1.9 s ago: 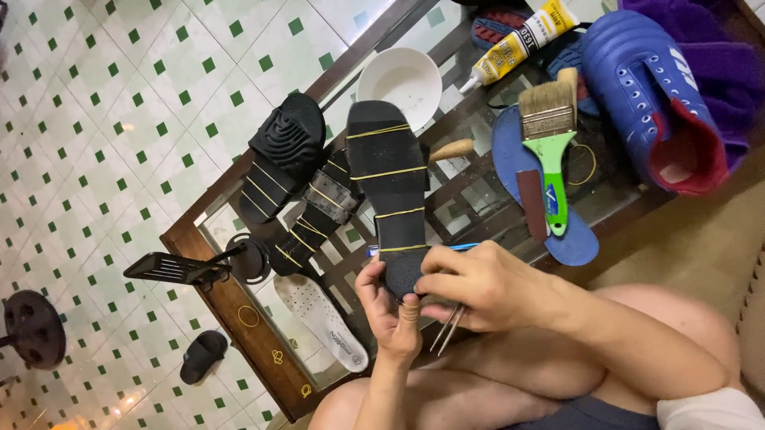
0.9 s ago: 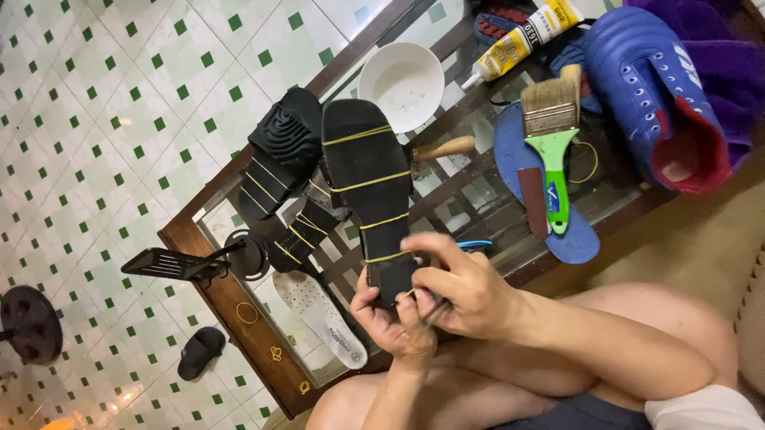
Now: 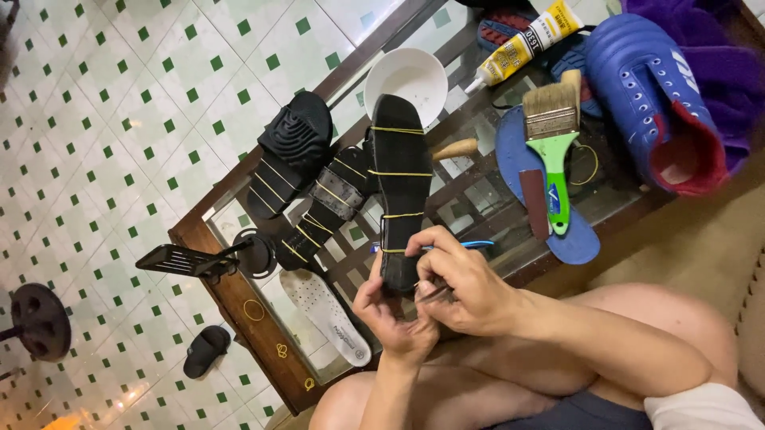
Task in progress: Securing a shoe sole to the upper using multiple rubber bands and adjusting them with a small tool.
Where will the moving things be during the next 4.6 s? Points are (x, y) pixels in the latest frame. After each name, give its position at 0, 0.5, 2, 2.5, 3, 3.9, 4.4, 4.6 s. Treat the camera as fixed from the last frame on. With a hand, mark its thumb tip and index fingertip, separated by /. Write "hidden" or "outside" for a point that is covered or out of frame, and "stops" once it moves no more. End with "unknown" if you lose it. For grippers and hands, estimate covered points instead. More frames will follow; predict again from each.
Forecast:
black sandal wrapped in rubber bands: (402, 193) (402, 194) (391, 204) (392, 201) (392, 210) (391, 209) (379, 205) (378, 205)
metal tweezers: (438, 293) (442, 281) (455, 283) (456, 282) (454, 286) stops
yellow rubber band: (415, 287) (414, 277) (419, 288) (419, 289) (419, 292) (431, 297) stops
left hand: (425, 288)/(384, 281) (421, 284)/(382, 280) (425, 306)/(404, 260) (421, 308)/(404, 258) (419, 302)/(408, 264) (417, 296)/(410, 273) stops
right hand: (420, 294)/(426, 282) (421, 281)/(425, 276) (428, 294)/(434, 287) (433, 293)/(434, 290) (434, 296)/(436, 293) (481, 278)/(470, 251) (467, 284)/(467, 276) (469, 285)/(467, 280)

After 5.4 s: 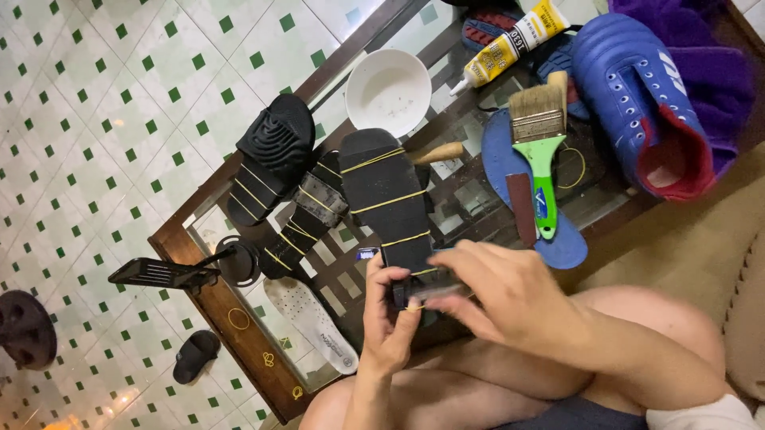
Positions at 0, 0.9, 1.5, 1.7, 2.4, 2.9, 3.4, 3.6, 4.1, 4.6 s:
black sandal wrapped in rubber bands: (392, 215) (414, 228) (419, 226) (402, 223) (417, 207) (364, 208) (361, 208) (386, 207) (354, 224) (350, 232)
metal tweezers: (440, 290) (433, 300) (439, 302) (460, 291) (461, 286) (497, 399) (422, 326) (419, 320) (430, 318) (433, 304)
yellow rubber band: (414, 307) (418, 306) (414, 310) (418, 303) (410, 292) (403, 284) hidden hidden hidden hidden
left hand: (418, 306)/(408, 273) (399, 298)/(410, 242) (399, 304)/(409, 244) (393, 301)/(391, 238) (407, 293)/(411, 220) (369, 287)/(373, 219) (375, 297)/(365, 223) (389, 298)/(377, 225) (378, 301)/(361, 221) (387, 311)/(380, 228)
right hand: (434, 302)/(436, 261) (420, 283)/(413, 278) (442, 255)/(430, 251) (438, 267)/(436, 270) (494, 290)/(479, 280) (525, 395)/(490, 377) (408, 297)/(404, 295) (408, 286)/(407, 283) (419, 294)/(419, 296) (406, 320)/(400, 294)

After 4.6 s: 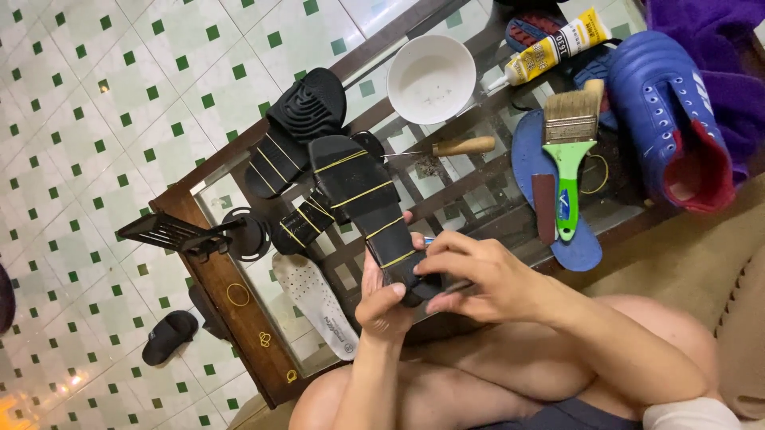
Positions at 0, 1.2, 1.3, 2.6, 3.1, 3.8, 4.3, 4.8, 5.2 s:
black sandal wrapped in rubber bands: (372, 213) (334, 231) (331, 236) (356, 232) (350, 225) (343, 218) (343, 221) (345, 220) (365, 209)
metal tweezers: (454, 289) (444, 272) (444, 283) (448, 286) hidden hidden (445, 305) (439, 331) (443, 321)
yellow rubber band: hidden (417, 278) (417, 285) (393, 292) (400, 280) (393, 257) (395, 258) (409, 274) (414, 263)
left hand: (405, 293)/(400, 212) (356, 254)/(368, 219) (349, 254)/(369, 226) (351, 247)/(381, 229) (356, 241)/(370, 223) (359, 242)/(359, 225) (368, 246)/(356, 231) (359, 238)/(356, 232) (395, 271)/(380, 216)
right hand: (426, 303)/(422, 276) (436, 289)/(431, 288) (437, 298)/(450, 311) (440, 296)/(463, 306) (506, 405)/(512, 416) (471, 338)/(454, 320) (423, 282)/(413, 280) (424, 306)/(409, 290) (434, 289)/(414, 271)

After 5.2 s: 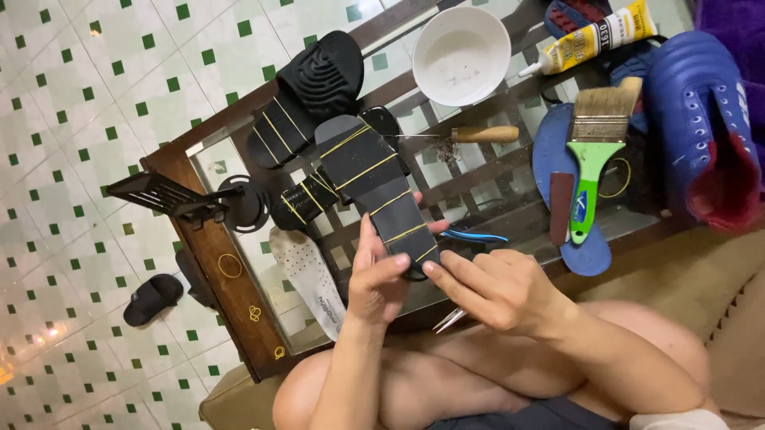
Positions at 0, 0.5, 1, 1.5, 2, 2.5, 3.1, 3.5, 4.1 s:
metal tweezers: (453, 318) (466, 321) (486, 302) (468, 325) (474, 307) (455, 267) (452, 268) (443, 266) (439, 271)
yellow rubber band: (426, 253) (433, 257) (437, 252) (431, 263) (426, 271) (436, 269) (441, 269) (434, 267) (432, 267)
left hand: (406, 260)/(392, 200) (432, 292)/(382, 192) (409, 270)/(380, 190) (429, 293)/(378, 200) (429, 290)/(377, 199) (433, 294)/(380, 200) (439, 294)/(388, 199) (435, 291)/(377, 201) (425, 283)/(367, 204)
right hand: (447, 283)/(426, 262) (462, 293)/(439, 269) (459, 278)/(441, 268) (459, 291)/(432, 281) (467, 326)/(440, 272) (467, 269)/(455, 252) (462, 272)/(458, 254) (452, 265)/(452, 252) (451, 273)/(449, 255)

